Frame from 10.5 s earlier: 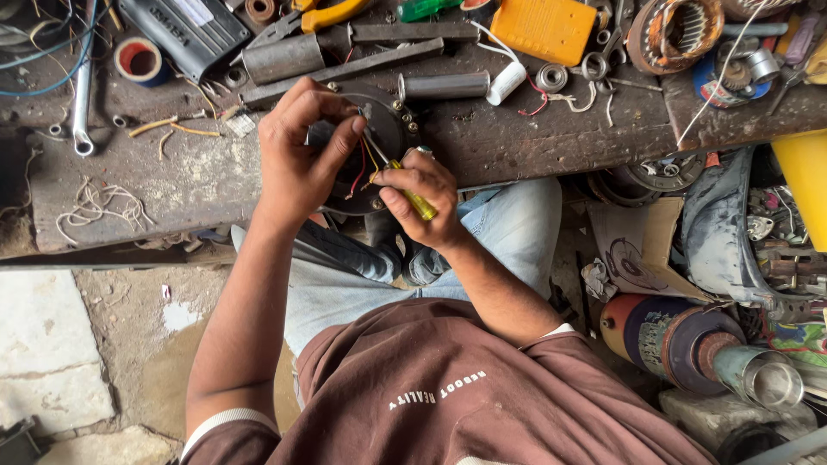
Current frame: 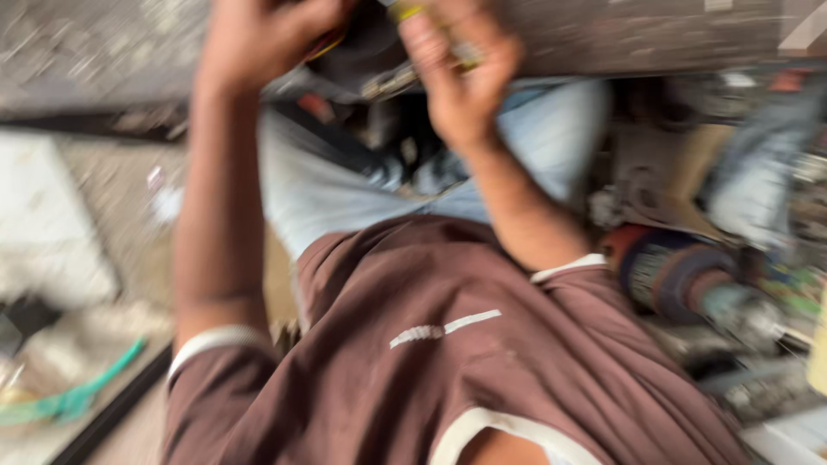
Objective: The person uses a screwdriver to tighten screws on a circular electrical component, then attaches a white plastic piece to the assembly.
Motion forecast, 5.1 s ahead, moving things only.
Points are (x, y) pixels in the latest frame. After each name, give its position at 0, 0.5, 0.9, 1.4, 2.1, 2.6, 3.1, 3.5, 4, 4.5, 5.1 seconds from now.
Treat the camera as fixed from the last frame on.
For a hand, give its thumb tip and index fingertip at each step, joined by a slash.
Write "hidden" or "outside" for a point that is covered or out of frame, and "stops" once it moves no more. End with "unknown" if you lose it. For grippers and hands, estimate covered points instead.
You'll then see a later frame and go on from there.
yellow-handled screwdriver: (420, 19) (414, 61) (416, 54) (418, 55) (436, 71) (447, 77) (444, 78) (455, 58) (445, 71) (439, 62) (406, 64)
round dark motor with shaft and wires: (355, 32) (399, 10) (390, 11) (386, 15) (385, 31) (399, 38) (390, 7) (409, 25) (399, 35) (400, 42) (413, 33)
left hand: outside outside outside outside (401, 2)/outside (408, 11)/outside (404, 19)/outside (379, 15)/outside outside outside outside
right hand: (421, 34)/(429, 26) (398, 65)/(406, 29) (404, 66)/(407, 22) (401, 78)/(401, 28) (415, 75)/(420, 39) (437, 81)/(431, 49) (424, 81)/(426, 52) (463, 74)/(460, 38) (442, 71)/(437, 45) (433, 67)/(430, 39) (389, 80)/(396, 40)

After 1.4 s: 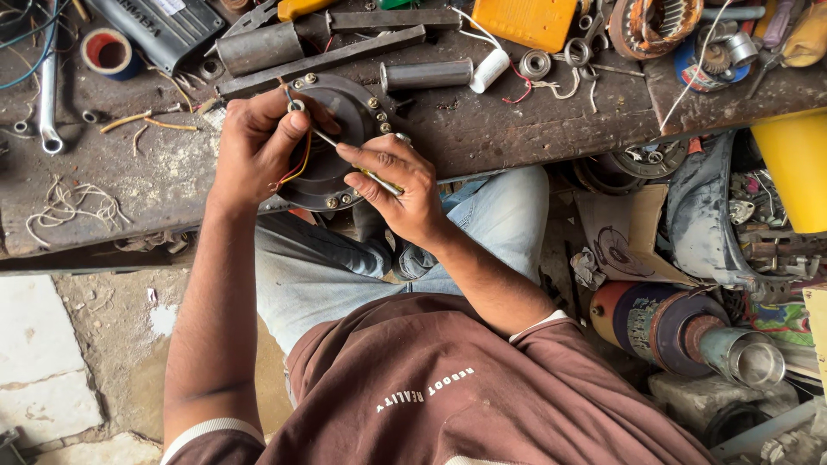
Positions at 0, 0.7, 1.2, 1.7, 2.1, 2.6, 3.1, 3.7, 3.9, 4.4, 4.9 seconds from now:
yellow-handled screwdriver: (357, 163) (372, 172) (383, 175) (381, 176) (387, 160) (380, 171) (375, 165) (349, 170) (340, 169) (354, 168) (352, 151)
round dark motor with shaft and wires: (328, 139) (329, 150) (341, 153) (330, 134) (347, 143) (338, 152) (342, 155) (355, 146) stops
left hand: (311, 113)/(322, 119) (337, 130)/(332, 109) (344, 134)/(331, 117) (342, 140)/(330, 119) (323, 140)/(344, 103) (325, 125)/(333, 86) (321, 119)/(337, 116) (327, 114)/(316, 124) (325, 112)/(315, 120) (332, 112)/(322, 112) (319, 101)/(306, 105)
right hand: (346, 180)/(340, 147) (357, 177)/(355, 153) (375, 178)/(367, 157) (366, 179)/(363, 159) (396, 171)/(388, 146) (378, 171)/(370, 154) (371, 169)/(364, 150) (339, 183)/(338, 155) (322, 187)/(321, 158) (346, 184)/(335, 160) (357, 173)/(336, 155)

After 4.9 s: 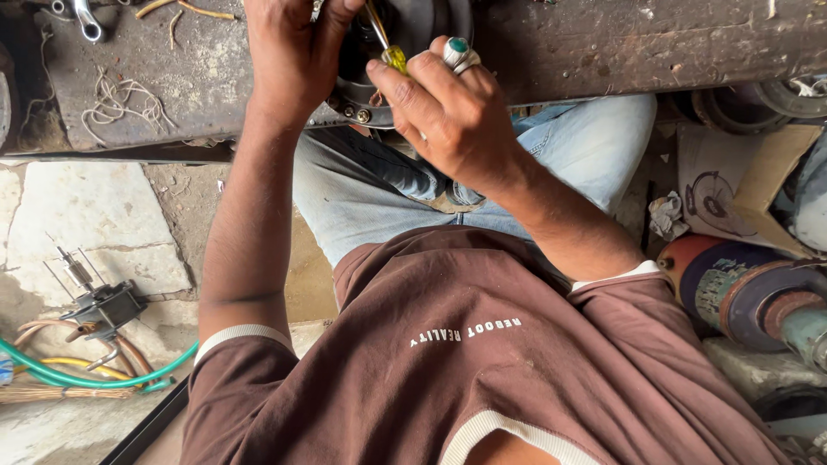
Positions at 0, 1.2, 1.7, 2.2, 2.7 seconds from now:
yellow-handled screwdriver: (394, 59) (366, 82) (377, 90) (384, 80) (368, 75)
round dark motor with shaft and wires: (398, 46) (387, 38) (390, 28) (391, 39) (391, 41)
left hand: outside outside outside outside outside/(348, 2)
right hand: (400, 91)/(372, 65) (349, 111)/(338, 76) (357, 111)/(349, 72) (378, 103)/(364, 77) (353, 108)/(345, 78)

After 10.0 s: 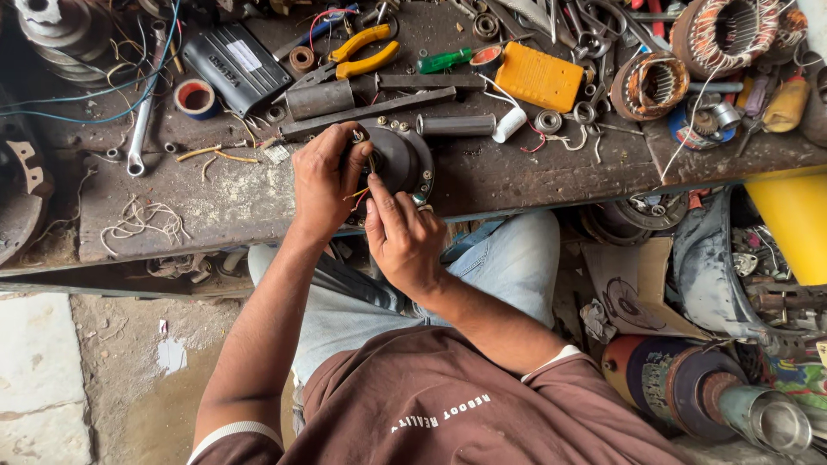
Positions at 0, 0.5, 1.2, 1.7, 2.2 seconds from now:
left hand: (370, 142)/(358, 132) (367, 142)/(354, 131) (369, 144)/(353, 134) (376, 145)/(365, 127) (379, 144)/(365, 149)
right hand: (371, 200)/(371, 173) (369, 209)/(378, 175) (366, 218)/(368, 178) (384, 205)/(378, 174) (386, 196)/(386, 172)

